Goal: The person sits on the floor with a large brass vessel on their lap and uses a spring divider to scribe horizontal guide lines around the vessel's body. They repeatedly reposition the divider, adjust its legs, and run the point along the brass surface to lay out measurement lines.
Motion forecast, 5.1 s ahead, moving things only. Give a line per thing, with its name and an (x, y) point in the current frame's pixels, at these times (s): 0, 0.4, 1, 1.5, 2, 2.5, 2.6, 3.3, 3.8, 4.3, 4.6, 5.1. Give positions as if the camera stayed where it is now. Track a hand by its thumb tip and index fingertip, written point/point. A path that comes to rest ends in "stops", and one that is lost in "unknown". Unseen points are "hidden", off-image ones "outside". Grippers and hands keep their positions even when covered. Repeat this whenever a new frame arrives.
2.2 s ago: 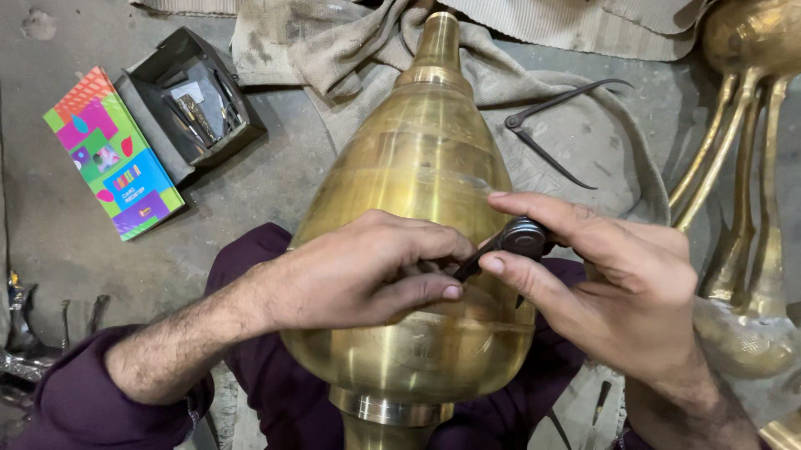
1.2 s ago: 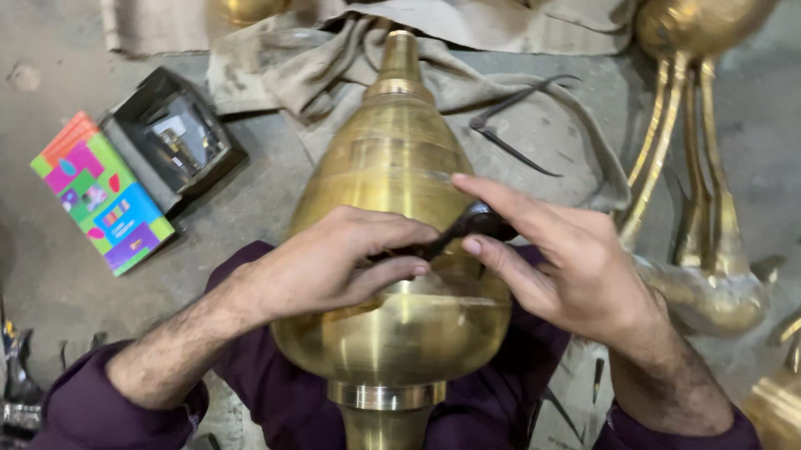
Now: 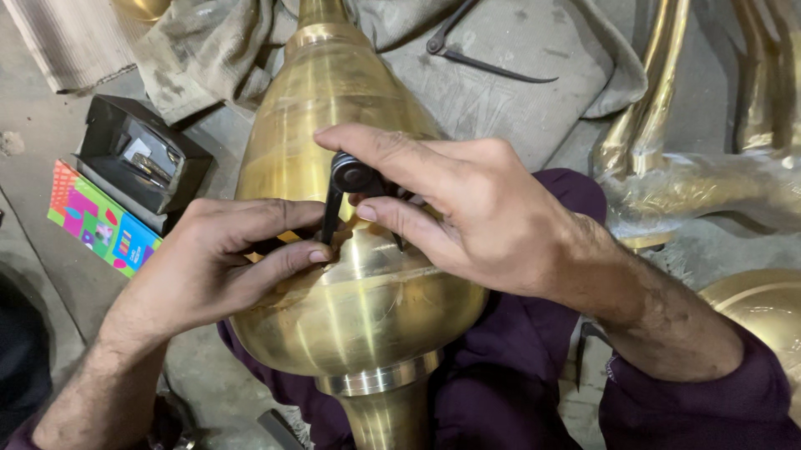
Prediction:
small black metal divider: (352, 190) (346, 192) (339, 165) (347, 167) (345, 177) (329, 184) (327, 185) (315, 179) (302, 171) (308, 163) (304, 166) (347, 177)
left hand: (320, 259)/(332, 216) (316, 256)/(326, 215) (319, 245)/(331, 201) (320, 244)/(333, 203) (315, 246)/(330, 205) (309, 249)/(319, 209) (313, 249)/(323, 209) (301, 245)/(316, 209) (304, 243)/(318, 212) (303, 236)/(321, 208) (302, 238)/(317, 217) (320, 251)/(327, 204)
right hand: (364, 218)/(325, 132) (362, 220)/(327, 132) (346, 190)/(302, 104) (356, 193)/(317, 113) (353, 197)/(315, 115) (354, 207)/(323, 128) (355, 208)/(322, 132) (172, 152)/(153, 93) (271, 192)/(242, 136) (284, 179)/(255, 128) (275, 187)/(243, 133) (358, 195)/(308, 124)

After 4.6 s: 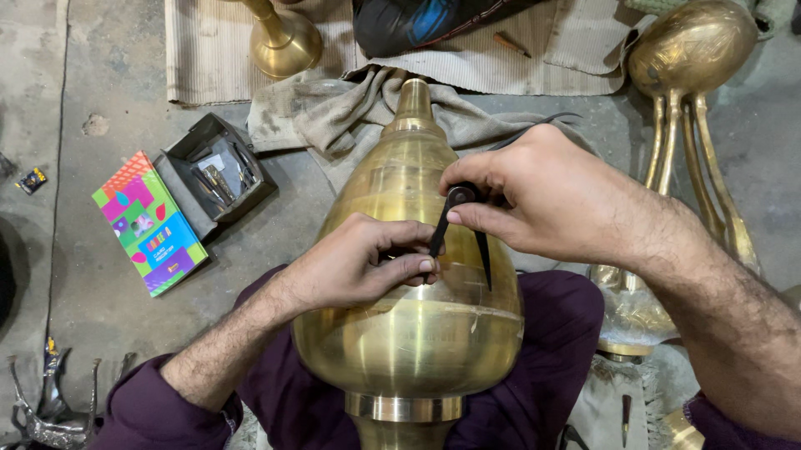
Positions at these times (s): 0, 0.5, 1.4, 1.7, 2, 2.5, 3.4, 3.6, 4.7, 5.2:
small black metal divider: (459, 215) (481, 230) (457, 256) (465, 291) (471, 319) (434, 303) (380, 281) (389, 257) (387, 240) (419, 230)
left hand: (430, 265)/(437, 254) (438, 278)/(449, 246) (417, 291)/(428, 265) (382, 299)/(394, 276) (407, 283)/(424, 264) (411, 317)/(436, 290) (398, 243)/(431, 235) (402, 227)/(426, 228) (416, 288)/(404, 277) (434, 277)/(425, 259)
right hand: (452, 222)/(433, 184) (493, 243)/(477, 191) (485, 283)/(476, 224) (329, 298)/(350, 212) (441, 317)/(422, 299) (464, 374)/(461, 345) (369, 294)/(371, 241) (370, 276)/(378, 219) (399, 238)/(378, 227) (453, 248)/(422, 218)

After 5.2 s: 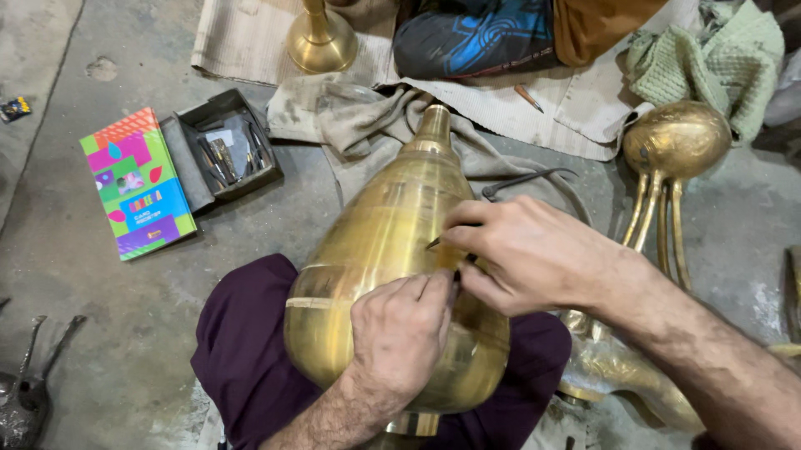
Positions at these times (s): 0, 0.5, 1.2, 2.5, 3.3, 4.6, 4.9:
small black metal divider: (444, 250) (475, 319) (460, 335) (420, 287) (608, 415) (534, 268) (523, 254)
left hand: (448, 296)/(444, 277) (435, 323)/(445, 297) (429, 331)/(448, 306) (265, 354)/(276, 370) outside/(374, 423) (504, 301)/(511, 276) (494, 290)/(498, 270)
right hand: (475, 273)/(449, 241) (498, 342)/(491, 283) (430, 338)/(443, 276) (421, 304)/(440, 272) (641, 398)/(624, 395) (526, 274)/(523, 248) (520, 254)/(517, 229)

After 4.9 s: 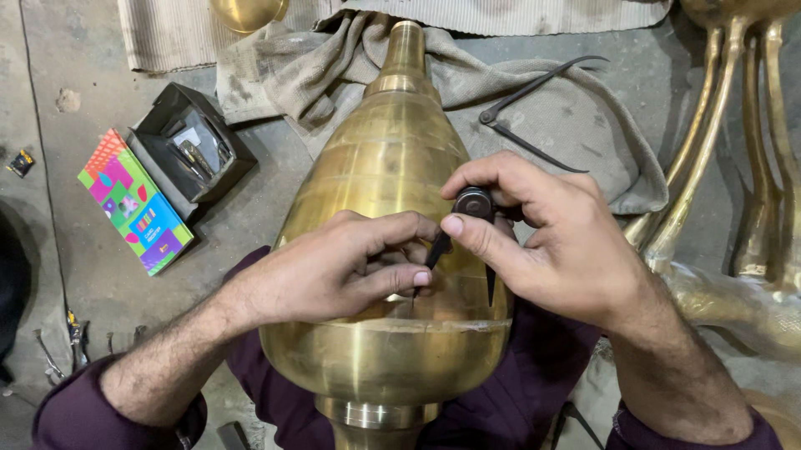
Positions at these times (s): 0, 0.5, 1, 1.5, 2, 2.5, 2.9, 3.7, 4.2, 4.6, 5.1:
small black metal divider: (467, 222) (465, 224) (462, 227) (481, 241) (476, 245) (475, 249) (481, 249) (470, 237) (472, 236) (474, 233) (464, 260)
left hand: (430, 280)/(444, 246) (426, 283)/(436, 256) (422, 283)/(442, 249) (434, 293)/(451, 249) (421, 289)/(444, 255) (424, 295)/(444, 257) (428, 298)/(447, 257) (424, 287)/(445, 250) (427, 287)/(445, 251) (429, 284)/(448, 249) (413, 309)/(435, 272)
right hand: (454, 227)/(451, 189) (452, 231)/(447, 192) (450, 239)/(447, 197) (477, 256)/(475, 208) (479, 261)/(478, 215) (479, 265)/(478, 219) (482, 267)/(484, 220) (454, 248)/(451, 203) (458, 248)/(459, 202) (460, 246)/(461, 203) (448, 308)/(440, 228)

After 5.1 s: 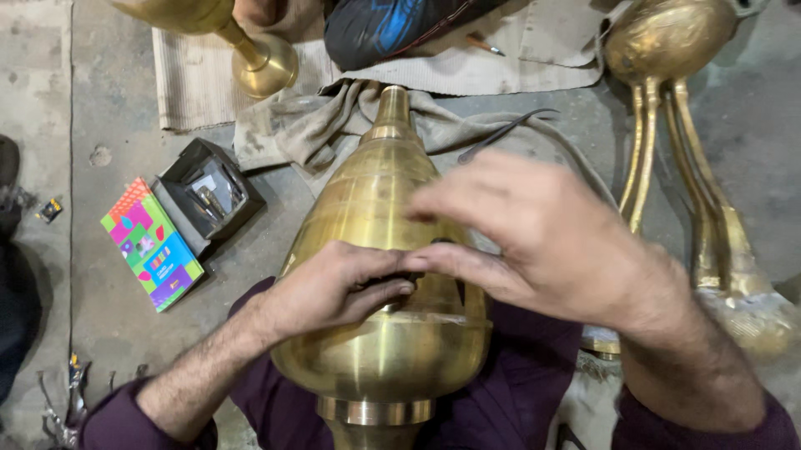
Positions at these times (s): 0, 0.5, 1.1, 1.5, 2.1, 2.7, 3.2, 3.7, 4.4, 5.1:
small black metal divider: (441, 256) (413, 261) (384, 266) (367, 269) (405, 250) (385, 231) (444, 293) (427, 301) (402, 313) (379, 239)
left hand: (402, 297)/(419, 267) (397, 297)/(412, 280) (370, 307)/(389, 293) (378, 258)/(410, 252) (312, 266)/(314, 245) (410, 283)/(397, 282) (409, 323)/(414, 294) (394, 312)/(400, 294) (388, 320)/(404, 298) (222, 256)/(225, 222)
right hand: (422, 268)/(414, 213) (448, 307)/(423, 289) (386, 326)/(375, 307) (346, 282)/(360, 232) (394, 233)/(412, 214) (405, 242)/(388, 230) (444, 310)/(464, 294) (384, 305)/(399, 247) (424, 360)/(425, 344) (361, 266)/(382, 217)

